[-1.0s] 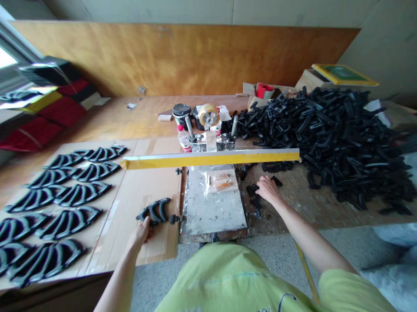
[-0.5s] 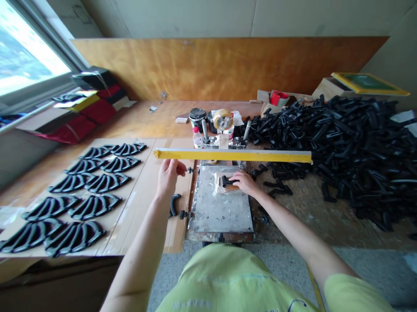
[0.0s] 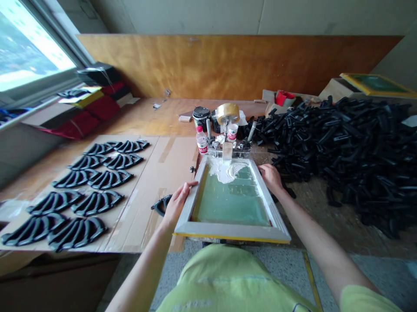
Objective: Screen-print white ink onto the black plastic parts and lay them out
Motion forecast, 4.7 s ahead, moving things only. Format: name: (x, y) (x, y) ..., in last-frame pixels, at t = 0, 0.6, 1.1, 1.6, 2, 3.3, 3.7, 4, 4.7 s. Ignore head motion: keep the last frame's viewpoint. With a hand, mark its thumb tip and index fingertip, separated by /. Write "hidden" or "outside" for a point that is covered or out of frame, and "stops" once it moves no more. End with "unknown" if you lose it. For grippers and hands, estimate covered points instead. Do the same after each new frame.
screen-printing frame with green mesh: (229, 196) (227, 198) (227, 199) (236, 164) (233, 156) (232, 191) (227, 198) (227, 199) (230, 191)
small wooden squeegee: (227, 152) (226, 179) (227, 178) (228, 146) (228, 146) (228, 146) (226, 164) (226, 179) (229, 147)
curved black plastic handle: hidden hidden hidden (228, 183) (210, 197) (151, 214) stops
left hand: (189, 185)/(197, 184) (201, 198)/(199, 191) (201, 198)/(198, 190) (183, 158)/(194, 157) (214, 195)/(219, 199) (186, 177)/(197, 178) (201, 197)/(198, 190) (201, 197)/(198, 191) (185, 179)/(196, 178)
right hand: (258, 169)/(253, 167) (229, 181)/(228, 183) (228, 182)/(223, 180) (252, 161)/(253, 160) (222, 198)/(220, 196) (260, 168)/(254, 167) (228, 166)/(226, 164) (232, 184)/(230, 186) (245, 151)/(243, 142)

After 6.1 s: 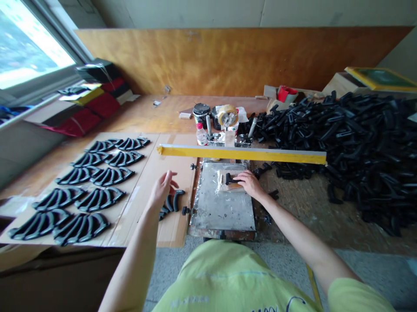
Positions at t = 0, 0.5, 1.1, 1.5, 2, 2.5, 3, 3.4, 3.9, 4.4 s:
screen-printing frame with green mesh: (238, 153) (232, 187) (228, 196) (230, 196) (237, 174) (249, 146) stops
small wooden squeegee: (230, 139) (230, 139) (226, 179) (228, 184) (228, 142) stops
curved black plastic handle: (168, 201) (168, 201) (168, 201) (168, 201) (168, 201) (168, 201) (168, 201) (165, 197) (165, 196) (173, 147)
curved black plastic handle: (161, 205) (161, 205) (161, 205) (161, 205) (161, 205) (161, 205) (161, 205) (161, 205) (159, 199) (168, 146)
curved black plastic handle: (153, 211) (153, 211) (153, 211) (153, 211) (153, 211) (153, 211) (153, 211) (153, 211) (149, 204) (162, 145)
curved black plastic handle: (145, 221) (144, 218) (144, 218) (144, 218) (144, 218) (144, 218) (136, 218) (131, 218) (129, 207) (147, 143)
curved black plastic handle: (233, 180) hidden hidden hidden hidden (209, 184) (126, 236) (115, 226) (112, 212) (136, 143)
left hand: (171, 173)/(176, 177) (185, 176)/(197, 177) (201, 197)/(198, 189) (201, 197)/(198, 189) (181, 164)/(194, 164) (201, 189)/(210, 192) (139, 230)/(152, 235) (139, 217)/(142, 221) (160, 205)/(155, 204) (168, 152)/(165, 151)

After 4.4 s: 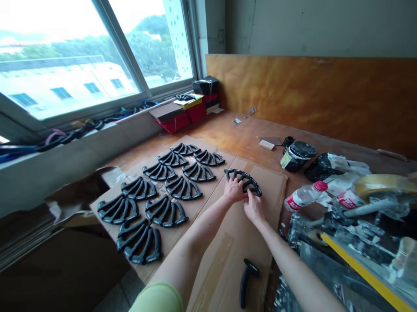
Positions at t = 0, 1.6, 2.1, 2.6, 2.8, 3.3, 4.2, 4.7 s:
screen-printing frame with green mesh: (378, 269) (378, 269) (378, 269) outside outside outside outside outside
small wooden squeegee: (404, 258) (404, 258) (404, 258) (404, 258) (404, 258) outside hidden hidden
curved black plastic handle: (255, 188) (264, 179) stops
curved black plastic handle: (248, 182) (257, 176) stops
curved black plastic handle: (241, 178) (252, 174) stops
curved black plastic handle: (235, 175) (247, 174) stops
curved black plastic handle: (229, 175) (242, 174) stops
right hand: (247, 201)/(246, 190) outside outside unknown

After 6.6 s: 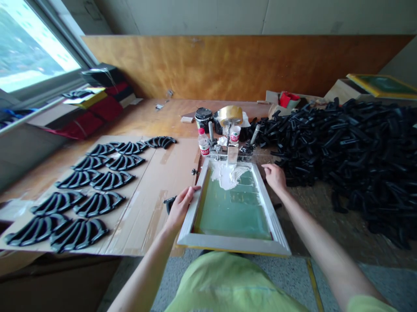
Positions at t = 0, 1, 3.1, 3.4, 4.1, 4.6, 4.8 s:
screen-printing frame with green mesh: (232, 203) (229, 204) (243, 164) (234, 195) (229, 202) stops
small wooden squeegee: (233, 155) (225, 191) (231, 151) (231, 151) (231, 188) (229, 165) (232, 151)
left hand: (194, 189)/(200, 189) (202, 200)/(200, 191) (185, 154)/(198, 158) (190, 176)/(199, 177) (203, 198)/(201, 191) (201, 196)/(199, 188) (196, 188)/(199, 185)
right hand: (262, 168)/(258, 164) (231, 190)/(226, 189) (238, 189)/(232, 188) (266, 172)/(260, 172) (237, 189)/(232, 191) (230, 172)/(225, 162) (239, 157)/(236, 145)

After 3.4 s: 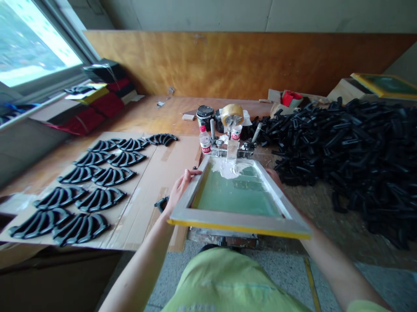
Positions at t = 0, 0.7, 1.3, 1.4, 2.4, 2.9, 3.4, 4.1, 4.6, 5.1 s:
screen-printing frame with green mesh: (235, 192) (229, 200) (230, 201) (232, 200) (240, 164) (240, 164) (235, 191) (228, 201) (229, 202) (245, 159)
small wooden squeegee: (232, 150) (232, 185) (230, 162) (234, 149) (234, 149) (234, 149) (234, 149) (233, 188) (232, 175) (232, 144)
left hand: (191, 173)/(200, 175) (203, 195)/(202, 188) (202, 193)/(200, 185) (197, 185)/(199, 182) (156, 209)/(160, 221) unknown
right hand: (267, 171)/(261, 170) (237, 187)/(233, 188) (230, 170)/(226, 160) (240, 155)/(237, 143) (287, 183)/(286, 178) (242, 188)/(237, 184) (258, 174)/(252, 168) (237, 191)/(231, 193) (230, 180)/(225, 175) (250, 172)/(250, 171)

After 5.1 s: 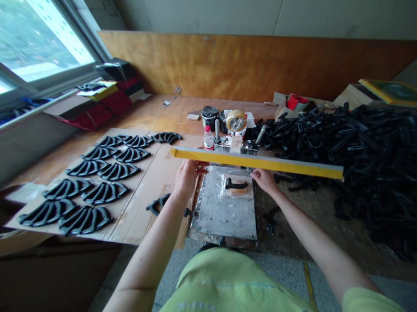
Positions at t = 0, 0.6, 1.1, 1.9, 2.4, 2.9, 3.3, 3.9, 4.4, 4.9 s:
screen-printing frame with green mesh: (249, 160) (253, 158) (253, 158) (253, 158) (253, 158) (253, 158) (253, 158) (253, 158) (253, 158) (242, 170)
curved black plastic handle: (180, 200) (180, 200) (180, 200) (180, 200) (178, 198) (177, 197) (179, 187) (170, 147) stops
curved black plastic handle: (172, 201) (172, 201) (172, 201) (172, 201) (169, 202) (169, 198) (170, 186) (164, 146) stops
curved black plastic handle: (164, 204) (164, 204) (164, 204) (164, 204) (164, 204) (162, 200) (163, 187) (159, 146) stops
curved black plastic handle: (152, 208) (152, 208) (152, 208) (152, 208) (149, 207) (149, 204) (152, 188) (152, 147) stops
curved black plastic handle: (237, 185) (156, 212) (154, 212) (150, 214) (148, 212) (147, 212) (149, 194) (147, 150) stops
curved black plastic handle: hidden hidden (277, 176) (236, 185) stops
left hand: (193, 153)/(202, 151) (163, 211)/(174, 214) unknown
right hand: (253, 174)/(253, 172) (270, 174)/(266, 176) (274, 176)/(277, 179) (194, 203)/(189, 203) (171, 205)/(177, 206) (171, 207)/(172, 204) (168, 198)/(171, 194) (162, 152)/(165, 152) (178, 169)/(176, 167) (273, 201)/(268, 199)

